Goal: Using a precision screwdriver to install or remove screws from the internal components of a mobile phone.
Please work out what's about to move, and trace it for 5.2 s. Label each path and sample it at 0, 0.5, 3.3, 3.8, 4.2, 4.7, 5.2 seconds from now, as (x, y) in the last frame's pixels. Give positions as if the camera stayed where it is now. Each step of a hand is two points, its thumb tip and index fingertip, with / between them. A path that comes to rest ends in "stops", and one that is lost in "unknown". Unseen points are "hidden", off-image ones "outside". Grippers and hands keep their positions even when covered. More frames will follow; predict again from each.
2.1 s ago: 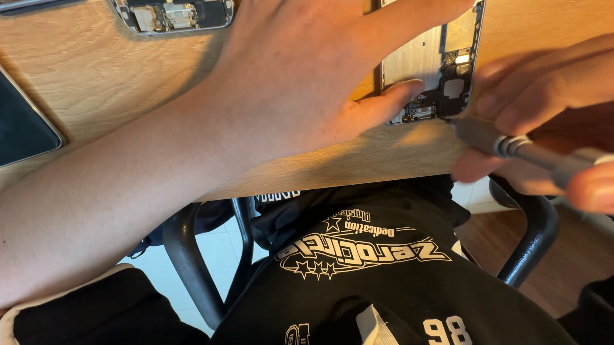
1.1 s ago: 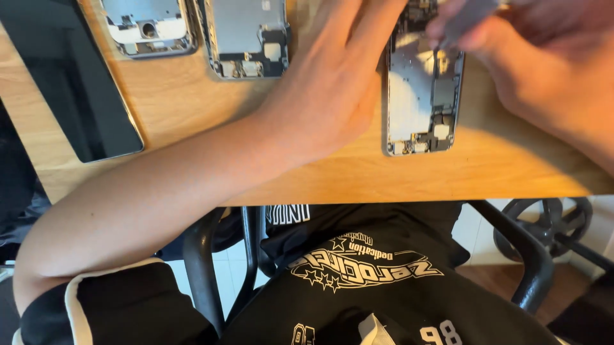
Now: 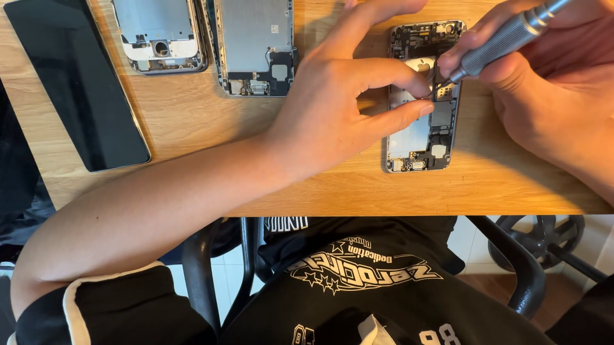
silver precision screwdriver: (523, 27) (526, 33) (445, 150) (446, 178) (457, 187) (452, 200) (451, 140)
right hand: (494, 70)/(473, 45) (493, 75)/(472, 48) (469, 144)/(417, 142) (475, 212)/(516, 193) (490, 217)/(428, 179) (477, 230)/(424, 187) (439, 150)/(432, 171)

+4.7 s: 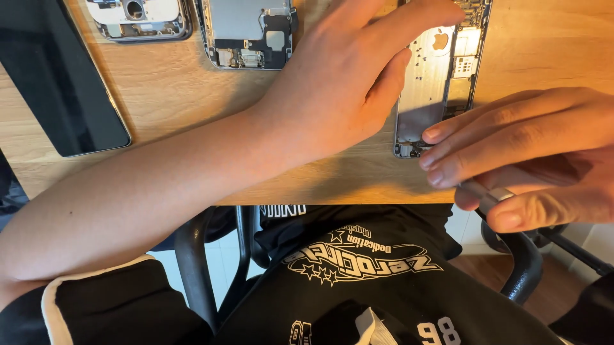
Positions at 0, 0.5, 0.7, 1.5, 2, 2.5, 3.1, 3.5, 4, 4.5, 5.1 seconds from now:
silver precision screwdriver: (472, 189) (471, 121) (512, 8) (567, 23) (560, 24) (562, 30) (553, 37) (536, 39) (506, 118) (461, 153) (464, 167)
left hand: (389, 43)/(454, 20) (385, 52)/(460, 21) (397, 45)/(451, 2) (439, 80)/(441, 74) (441, 76)/(447, 68) (439, 81)/(441, 71) (435, 82)/(442, 74) (432, 84)/(442, 75) (420, 112)/(468, 49) (417, 111)/(456, 55) (402, 112)/(454, 53)
right hand: (501, 223)/(439, 175) (458, 133)/(446, 156) (471, 56)/(468, 25) (493, 42)/(497, 41) (489, 38)/(494, 40) (482, 39)/(485, 45) (492, 63)/(485, 47) (474, 52)/(478, 48) (477, 149)/(458, 110) (525, 176)/(445, 135) (507, 207)/(470, 165)

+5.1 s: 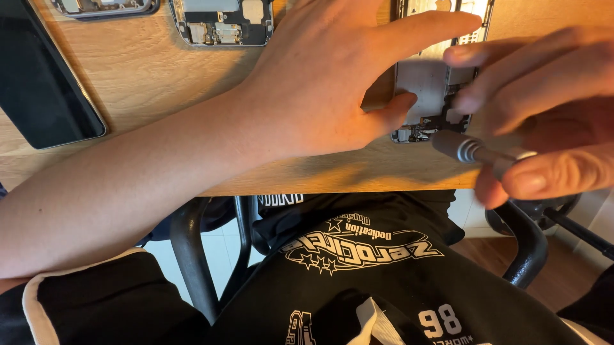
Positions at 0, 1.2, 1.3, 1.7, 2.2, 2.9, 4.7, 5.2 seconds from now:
silver precision screwdriver: (470, 150) (512, 10) outside outside (563, 23) (558, 28) (492, 149) (492, 155)
left hand: (403, 92)/(463, 21) (418, 103)/outside (418, 98)/outside (432, 93)/(473, 19) (446, 68)/(448, 52) (445, 66)/(458, 48) (423, 109)/(471, 20) (422, 110)/(471, 20)
right hand: (517, 193)/(478, 148) (479, 54)/(476, 31) (457, 25)/(469, 22) (478, 15)/(492, 2) (485, 36)/(495, 33) (491, 31)/(505, 42) (537, 192)/(467, 136) (529, 213)/(492, 168)

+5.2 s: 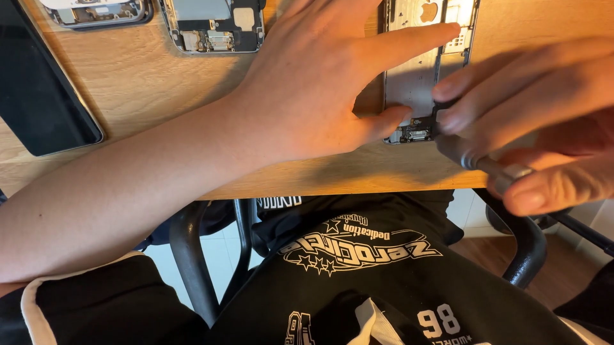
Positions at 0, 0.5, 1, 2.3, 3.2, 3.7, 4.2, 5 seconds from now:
silver precision screwdriver: (474, 159) (471, 174) (508, 7) (562, 23) (570, 21) (542, 22) (533, 47) (542, 50)
left hand: (410, 115)/(451, 30) (405, 106)/(451, 8) (410, 119)/outside (434, 73)/(433, 70) (412, 114)/(453, 65) (418, 106)/(449, 59) (419, 113)/(455, 60) (419, 112)/(445, 55)
right hand: (509, 214)/(475, 171) (499, 227)/(461, 176) (451, 36)/(462, 44) (463, 44)/(473, 40) (515, 45)/(530, 29) (498, 51)/(516, 50) (554, 91)/(565, 28) (592, 64)/(546, 42)

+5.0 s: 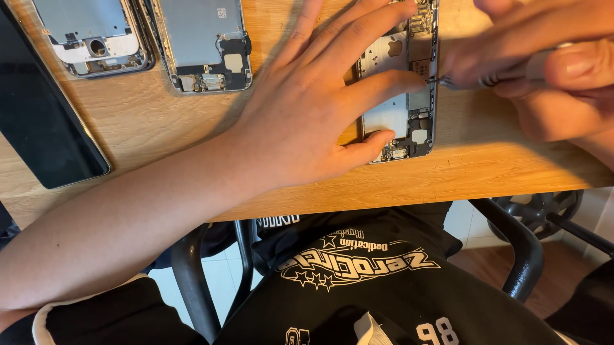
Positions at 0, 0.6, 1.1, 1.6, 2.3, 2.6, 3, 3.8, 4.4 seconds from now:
silver precision screwdriver: (491, 78) (489, 64) (441, 76) (492, 58) (483, 66) (485, 67) (487, 70) (489, 75) (479, 99)
left hand: (394, 133)/(412, 83) (389, 174)/(417, 33) (393, 166)/(416, 25) (398, 104)/(400, 98) (392, 100)/(398, 103) (397, 110)/(398, 103) (403, 107)/(398, 103) (402, 108)/(406, 99) (395, 127)/(398, 98)
right hand: (532, 89)/(493, 71) (471, 91)/(465, 75) (434, 109)/(483, 39) (431, 80)/(440, 68) (436, 97)/(443, 70) (435, 96)/(441, 72) (435, 98)/(441, 77) (437, 107)/(444, 78) (446, 129)/(436, 101)

